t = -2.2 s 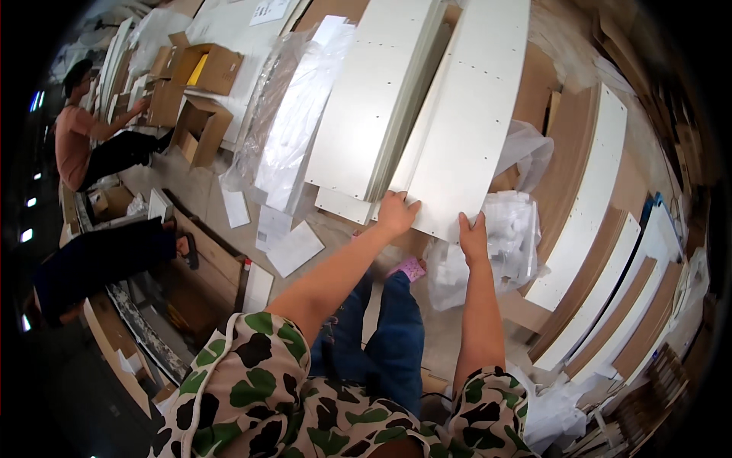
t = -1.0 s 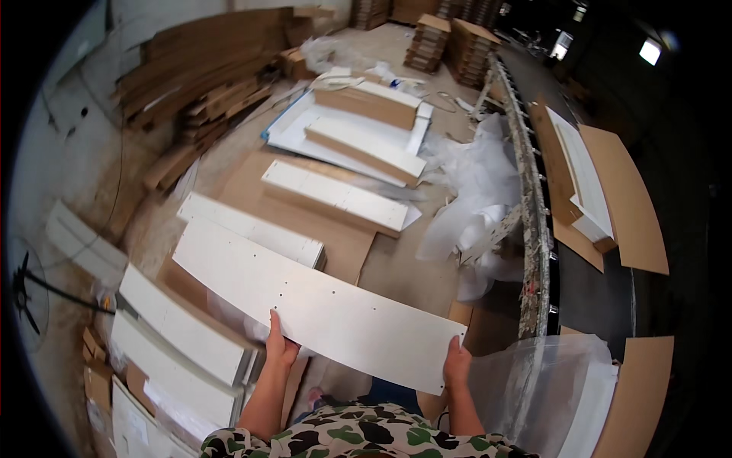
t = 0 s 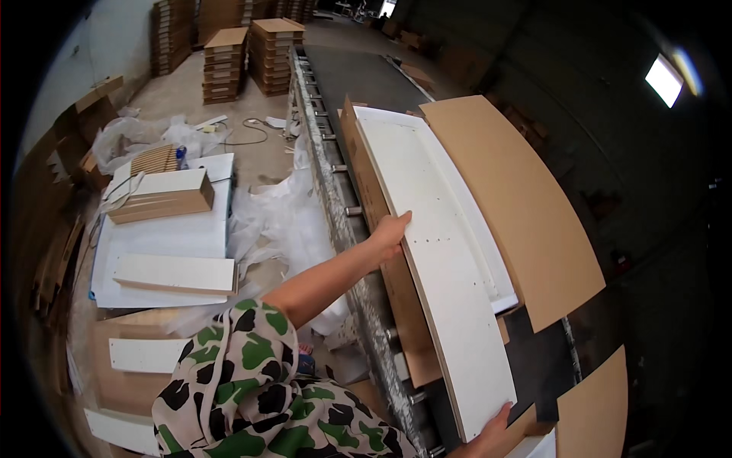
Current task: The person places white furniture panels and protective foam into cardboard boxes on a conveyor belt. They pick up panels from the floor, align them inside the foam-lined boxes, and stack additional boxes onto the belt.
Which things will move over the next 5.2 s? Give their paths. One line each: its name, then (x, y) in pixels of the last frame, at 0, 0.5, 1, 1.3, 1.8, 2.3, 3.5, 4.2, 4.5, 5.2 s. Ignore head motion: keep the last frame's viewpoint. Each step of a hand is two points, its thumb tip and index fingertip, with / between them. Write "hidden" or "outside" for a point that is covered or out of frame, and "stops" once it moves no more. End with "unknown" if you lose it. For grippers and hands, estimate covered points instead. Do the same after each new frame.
long white drilled panel: (440, 263) (428, 219) (426, 226) (416, 226) hidden hidden hidden hidden (426, 236) (426, 236)
small white foam block: hidden hidden hidden hidden hidden hidden hidden (214, 393) (308, 337) (470, 363)
left hand: (410, 211)/(412, 221) (408, 180)/(398, 186) (263, 195)/(264, 193) (242, 274)/(245, 277) outside (256, 454)/(259, 455) outside (222, 422)/(204, 411) (296, 391)/(293, 374) (303, 298)/(304, 291)
right hand: (512, 400)/(501, 398) (483, 299)/(471, 304) (487, 311)/(474, 314) (456, 298)/(444, 305) (445, 235)/(436, 237) (313, 340)/(315, 338) (281, 419)/(288, 420) (223, 406)/(232, 393) (313, 359)/(325, 344) (453, 370)/(456, 373)

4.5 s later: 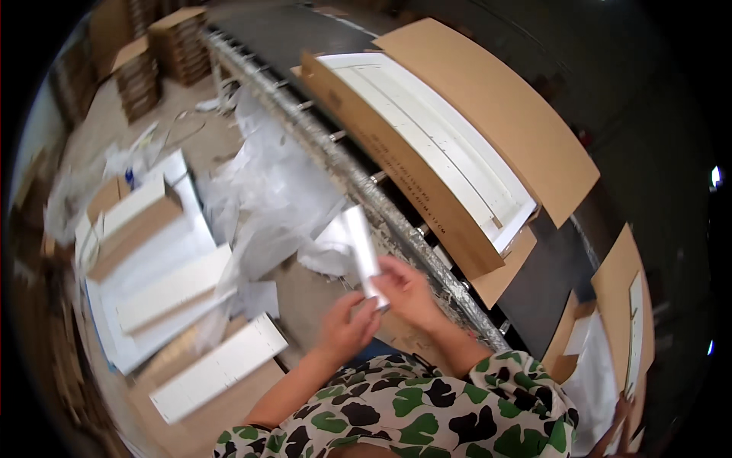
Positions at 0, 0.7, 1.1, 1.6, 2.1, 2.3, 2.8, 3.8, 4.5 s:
small white foam block: (364, 258) (491, 240) hidden hidden hidden hidden hidden hidden hidden
translucent white foam sheet: hidden hidden hidden (252, 204) (257, 210) (254, 165) (208, 139) (323, 105) (334, 129)
left hand: (374, 318)/(369, 300) (326, 236)/(324, 230) (274, 201)/(271, 201) (241, 305)/(236, 305) (267, 255)/(267, 257) (254, 198)/(257, 194) (175, 79)/(174, 76) (274, 100)/(278, 100) (287, 85)/(286, 92)
right hand: (379, 275)/(380, 258) (481, 250)/(483, 253) (477, 183)/(481, 181) (284, 229)/(282, 228) (318, 251)/(319, 252) (318, 250)/(318, 249) (249, 225)/(255, 219) (477, 241)/(478, 242) (462, 383)/(468, 383)

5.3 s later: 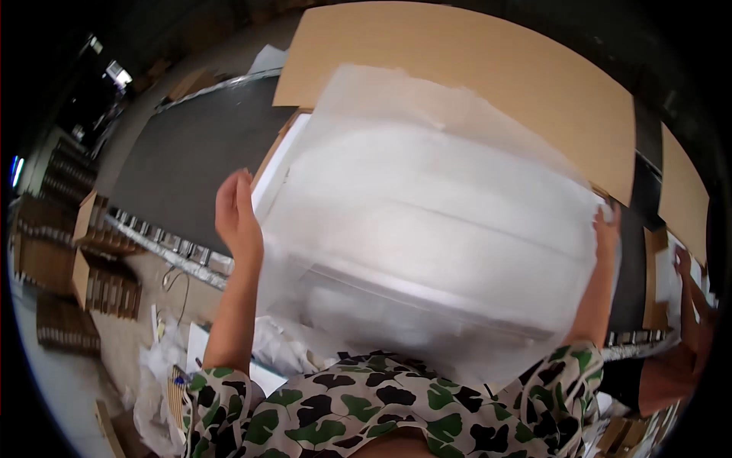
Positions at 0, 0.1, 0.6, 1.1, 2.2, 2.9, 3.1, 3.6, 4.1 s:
translucent white foam sheet: (429, 223) (426, 222) (427, 239) (438, 242) (409, 250) (437, 248) (427, 238) stops
left hand: (258, 189)/(257, 179) (307, 269)/(310, 254) (267, 177)/(265, 168) (360, 159)/(355, 145) (384, 157)/(373, 139) (377, 143)/(363, 137) (375, 170)/(368, 168) (219, 334)/(222, 333) (233, 391)/(240, 394)
right hand: (605, 207)/(616, 201) (612, 205)/(620, 197) (560, 300)/(573, 279) (545, 213)/(552, 198) (493, 187)/(498, 172) (523, 200)/(534, 188) (533, 216)/(543, 203) (316, 205)/(315, 186) (188, 280)/(179, 273)

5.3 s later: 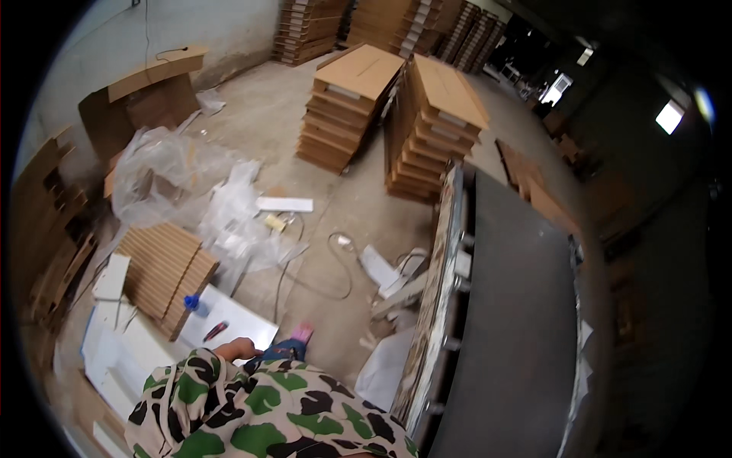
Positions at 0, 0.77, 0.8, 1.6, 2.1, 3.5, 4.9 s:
stack of brown cardboard boxes: (440, 112) (440, 112) (440, 112) (440, 112) (438, 105) (447, 89) (446, 82)
left hand: (262, 352)/(250, 353) (302, 236)/(294, 244) (303, 230)/(294, 238) (389, 151)/(386, 157) (398, 152)/(400, 160) (421, 121)/(429, 128) (432, 129)/(436, 136)
right hand: outside (441, 193)/(434, 196) (436, 186)/(429, 189) (426, 165)/(419, 169) (431, 156)/(427, 157) (471, 119)/(472, 126) (459, 46)/(469, 56)

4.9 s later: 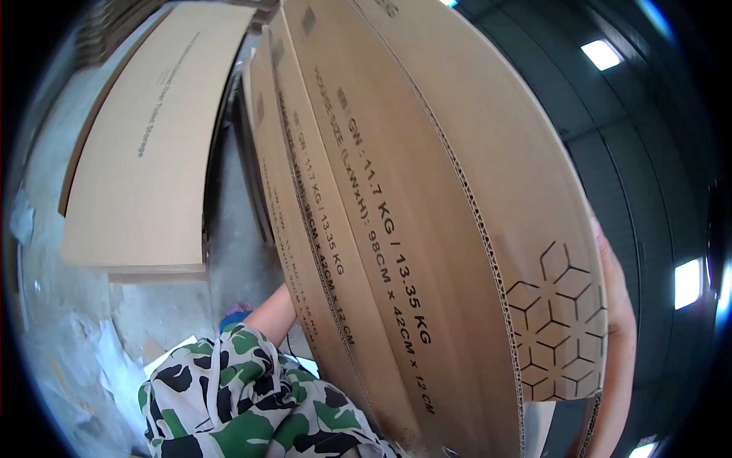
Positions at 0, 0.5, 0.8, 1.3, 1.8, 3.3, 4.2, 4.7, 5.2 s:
stack of brown cardboard boxes: (435, 229) (491, 281) (479, 333) (438, 332) (361, 229) (361, 229) (409, 407) (396, 388) (456, 353)
foam-lined cardboard box with printed lid: hidden (216, 138) (216, 138) (216, 138) (228, 141) outside outside outside outside
left hand: (364, 277)/(373, 289) (384, 286)/(388, 296) (406, 272)/(403, 280) (223, 222)/(222, 229) (225, 208)/(225, 214) (353, 309)/(366, 320) outside (424, 457)/outside outside
right hand: (603, 233)/(577, 207) (562, 433)/(581, 397) (542, 433)/(548, 420) (500, 369)/(493, 368) (299, 279)/(311, 269) outside outside outside outside

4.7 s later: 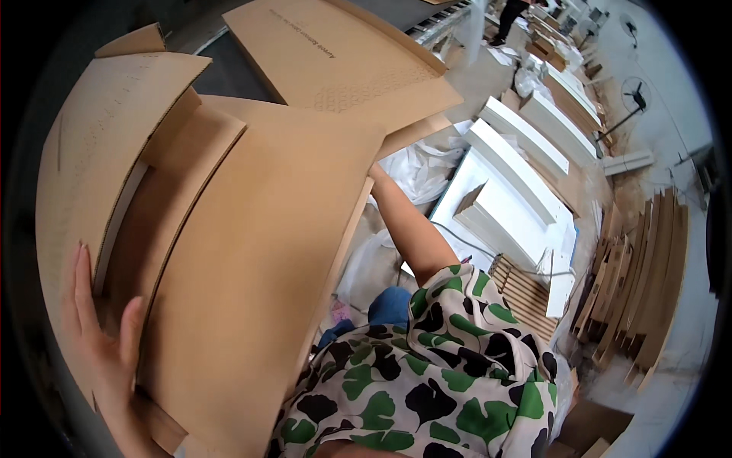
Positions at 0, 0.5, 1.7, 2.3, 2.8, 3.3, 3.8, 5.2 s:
stack of brown cardboard boxes: (194, 240) (117, 206) (117, 206) (117, 206) (117, 206) (117, 206) (117, 206) hidden
foam-lined cardboard box with printed lid: (343, 69) (419, 50) (324, 18) outside outside (362, 7) (363, 6) outside
left hand: (122, 301)/(84, 251) (254, 74)/(233, 37) (307, 110)/(309, 83) (315, 55)/(298, 61) outside (325, 41)/(310, 32) (295, 36)/(289, 30) (444, 6)/(444, 2)
right hand: (344, 145)/(336, 155) (422, 221)/(420, 229) (375, 31)/(360, 19) (373, 33)/(370, 29) (399, 28)/(404, 28) (397, 33)/(378, 30) (407, 34)/(402, 27) (482, 165)/(486, 175)

